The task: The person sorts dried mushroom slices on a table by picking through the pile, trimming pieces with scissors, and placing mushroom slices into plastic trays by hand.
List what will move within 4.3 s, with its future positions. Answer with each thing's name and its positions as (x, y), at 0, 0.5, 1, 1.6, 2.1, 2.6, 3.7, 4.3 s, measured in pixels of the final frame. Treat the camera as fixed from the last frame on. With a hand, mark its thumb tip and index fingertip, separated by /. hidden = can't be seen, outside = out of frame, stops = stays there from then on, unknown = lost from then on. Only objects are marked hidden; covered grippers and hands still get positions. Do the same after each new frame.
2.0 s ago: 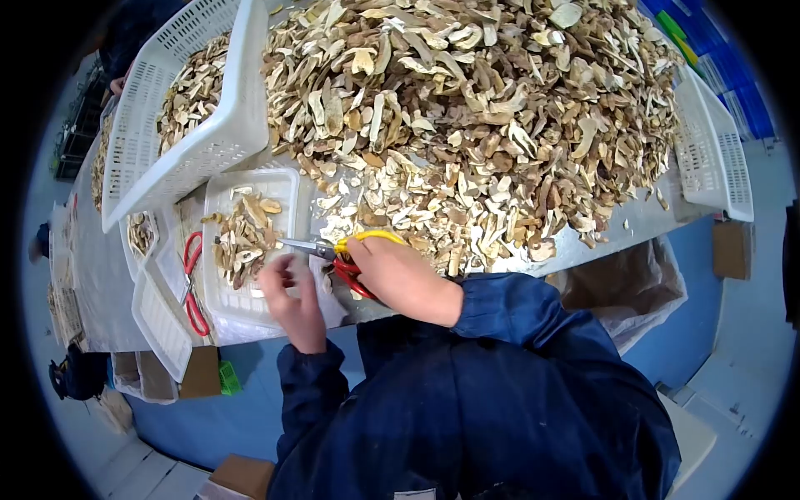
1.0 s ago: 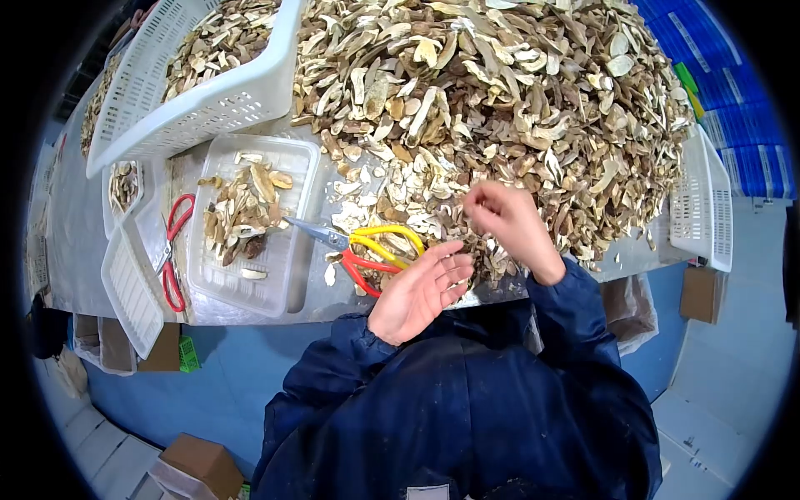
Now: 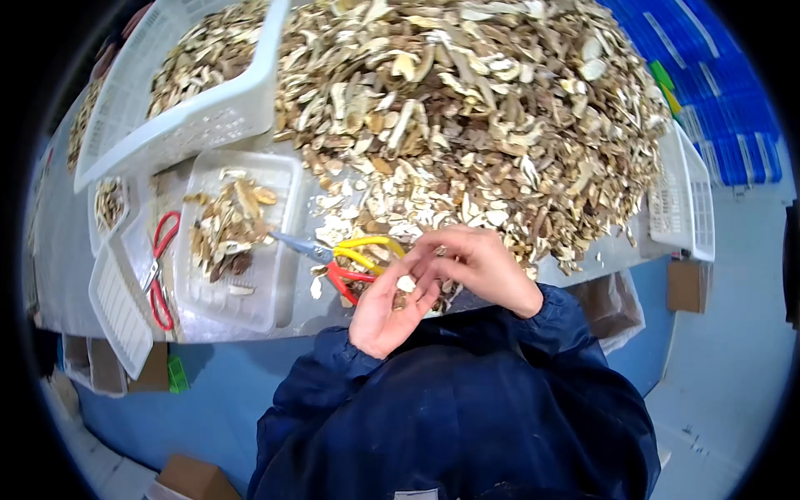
handful of small pale mushroom pieces: (405, 287) (431, 296) (445, 277) (436, 269) (423, 279) (426, 285) (430, 271) (421, 272)
left hand: (399, 262)/(420, 251) (440, 284)/(459, 251) (439, 255)/(457, 247) (426, 244)/(449, 233) (413, 252)/(424, 250) (424, 259)/(431, 260) (448, 266)/(448, 268) (422, 254)/(435, 237)
right hand: (438, 255)/(429, 238) (498, 228)/(508, 216) (495, 234)/(500, 226) (523, 285)/(520, 270) (689, 393)/(695, 396) (552, 227)/(539, 197) (458, 270)/(459, 267) (469, 217)/(483, 223)

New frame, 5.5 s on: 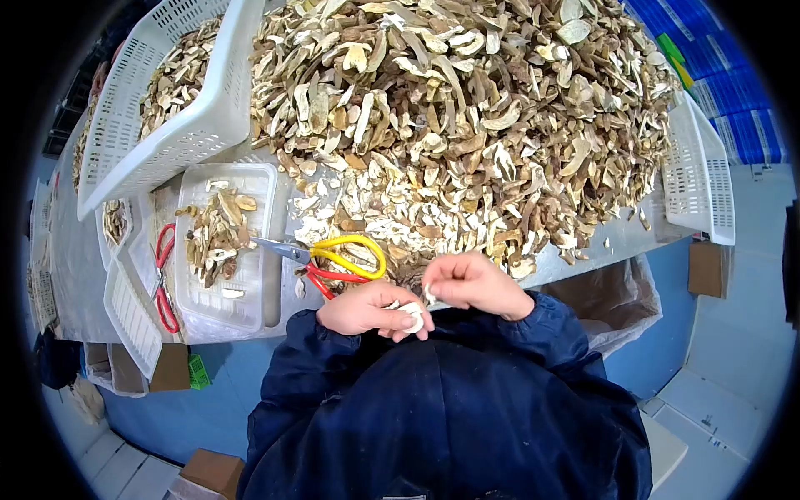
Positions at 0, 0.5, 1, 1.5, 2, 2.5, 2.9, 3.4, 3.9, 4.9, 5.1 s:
handful of small pale mushroom pieces: (408, 317) (411, 287) (393, 292) (388, 291) (390, 291) (390, 296) (396, 291) (233, 268) (237, 279) stops
handful of white and brown mushroom slices: hidden hidden hidden hidden hidden hidden hidden hidden (413, 245) (372, 284) (386, 272)
left hand: (417, 323)/(433, 323) (405, 265)/(425, 255) (386, 262)/(405, 254) (379, 258)/(393, 254) (379, 261)/(395, 254) (381, 264)/(393, 259) (387, 257)/(406, 244) (236, 260)/(228, 246) (415, 252)/(414, 230) (371, 255)/(387, 255) (391, 250)/(402, 231)
right hand: (430, 289)/(424, 291) (455, 223)/(461, 221) (440, 206)/(452, 205) (434, 236)/(445, 229) (434, 235)/(443, 231) (421, 226)/(429, 220) (422, 260)/(420, 256) (425, 214)/(419, 204) (424, 251)/(429, 230) (433, 206)/(424, 191) (436, 238)/(421, 222)

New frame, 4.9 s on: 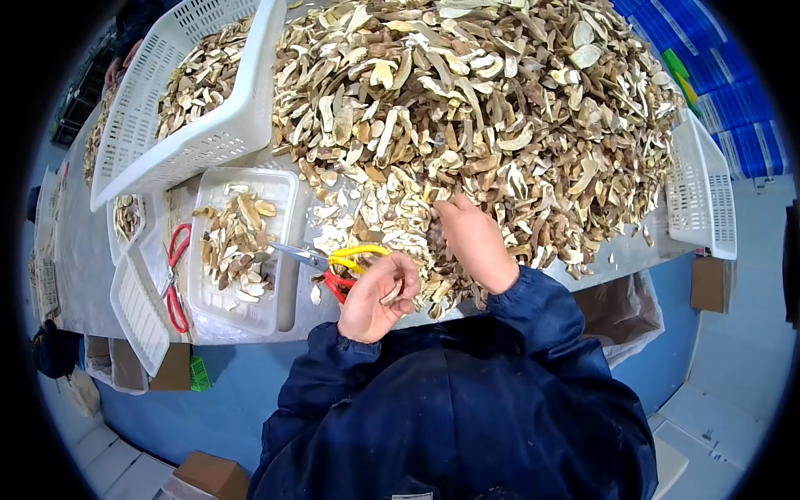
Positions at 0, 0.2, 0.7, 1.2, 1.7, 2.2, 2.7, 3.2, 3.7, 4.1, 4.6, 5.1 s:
handful of white and brown mushroom slices: (392, 291) (405, 281) (408, 286) (412, 291) (416, 297) (460, 315) (438, 283) (428, 295) (442, 299) (432, 295) (437, 300) (448, 295)
left hand: (393, 264)/(407, 265) (411, 260)/(421, 243) (430, 275)/(434, 262) (424, 272)/(427, 258) (423, 268)/(420, 287) (480, 299)/(491, 270) (429, 251)/(457, 247) (421, 255)/(445, 248) (446, 270)/(469, 262) (425, 259)/(453, 256) (438, 268)/(447, 275) (448, 263)/(468, 260)
right hand: (450, 220)/(441, 206) (454, 250)/(440, 234) (442, 268)/(445, 262) (442, 258)/(440, 255) (539, 258)/(538, 246) (528, 260)/(531, 258) (526, 266)/(522, 264) (495, 255)/(500, 260) (501, 274)/(489, 272) (473, 275)/(473, 256) (508, 240)/(516, 234) (500, 274)/(480, 257)

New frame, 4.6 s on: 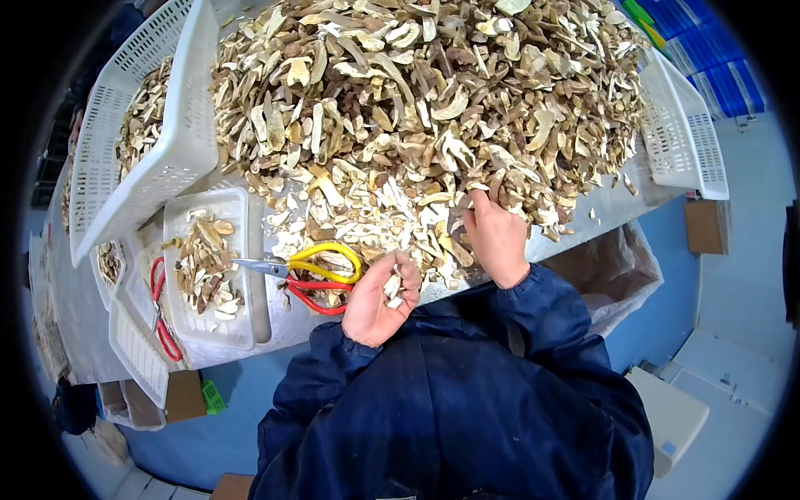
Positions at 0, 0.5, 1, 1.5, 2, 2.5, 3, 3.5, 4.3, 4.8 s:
handful of white and brown mushroom slices: (394, 289) (405, 282) (395, 270) (389, 265) (393, 272) (379, 264) (379, 274) (395, 287) (401, 278) (399, 279)
left hand: (390, 255)/(400, 261) (399, 249)/(421, 242) (389, 245)/(395, 248) (395, 256)/(408, 247) (418, 258)/(419, 257) (367, 235)/(380, 253) (379, 247)/(391, 251) (392, 251)/(407, 229) (414, 262)/(417, 249) (425, 279)/(422, 271)
right hand: (467, 212)/(474, 204) (454, 251)/(427, 237) (430, 251)/(422, 252) (411, 268)/(415, 277) (424, 266)/(424, 270) (453, 211)/(456, 214) (442, 213)/(455, 211) (439, 263)/(438, 266) (446, 228)/(444, 252) (427, 274)/(426, 269)

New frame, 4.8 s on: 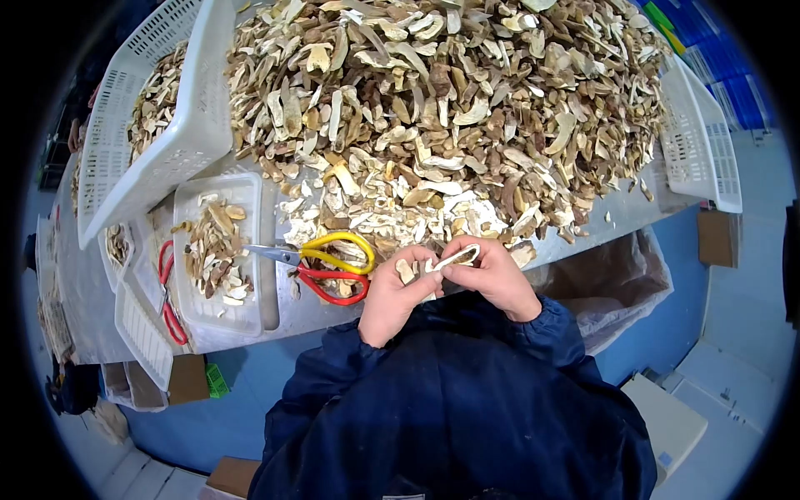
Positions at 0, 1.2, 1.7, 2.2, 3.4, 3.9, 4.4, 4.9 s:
handful of white and brown mushroom slices: (414, 272) (408, 274) (399, 279) (403, 276) (411, 261) (406, 262) (227, 289) (227, 289)
left hand: (439, 274)/(437, 266) (405, 250)/(412, 244) (382, 248)/(394, 249) (370, 249)/(397, 246) (364, 245)/(384, 238) (361, 246)/(383, 231) (185, 289)/(172, 278) (401, 269)/(421, 249)
right hand: (442, 269)/(441, 264) (449, 198)/(455, 192) (415, 208)/(416, 190) (414, 185)/(414, 172) (381, 186)/(386, 169) (426, 270)/(417, 237) (453, 246)/(447, 225) (458, 202)/(460, 179)

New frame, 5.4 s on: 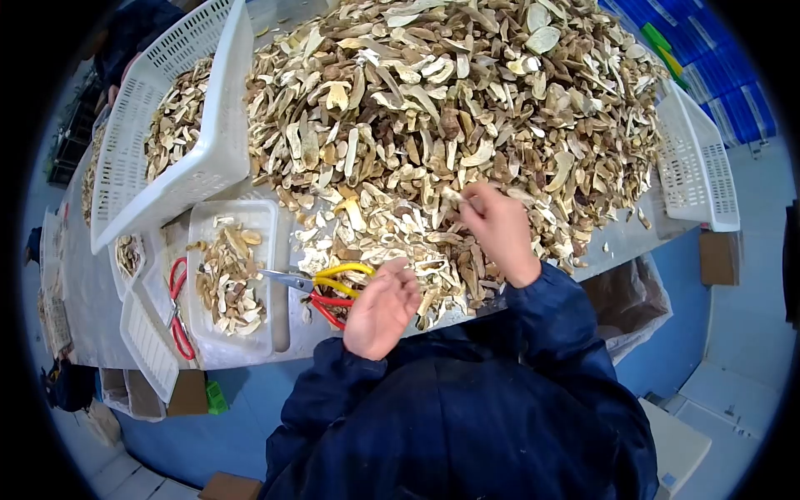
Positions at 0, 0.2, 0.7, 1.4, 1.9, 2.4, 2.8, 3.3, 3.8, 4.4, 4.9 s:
scissors with yellow and red handles: (320, 287) (320, 287) (320, 287) (320, 287) (320, 287) (320, 287) (320, 287) (320, 287) (316, 286) (319, 274) (396, 269)
handful of narrow brown mushroom slices: (452, 196) (420, 273) (416, 296) (414, 323) (410, 316) (409, 300) (398, 303) (364, 374) (331, 359) (315, 346) hidden
broad pale oval mushroom slice: hidden hidden hidden hidden (446, 213) (414, 262) (373, 255) (347, 321) (305, 308) (290, 305) (312, 272)
left hand: (386, 277)/(403, 261) (389, 264)/(411, 246) (392, 272)/(417, 259) (423, 293)/(437, 293) (411, 289)/(427, 275) (401, 268)/(416, 248) (386, 266)/(404, 254) (358, 338)/(373, 335) (317, 324)/(327, 323) (305, 319)/(313, 315) (319, 292)/(328, 295)
right hand: (467, 203)/(469, 198) (445, 279)/(444, 262) (454, 222)/(458, 216) (434, 251)/(434, 235) (463, 229)/(460, 226) (443, 284)/(435, 275) (424, 305)/(414, 292) (360, 290)/(349, 273) (334, 303)/(302, 268) (345, 291)/(316, 254) (395, 328)/(382, 261)

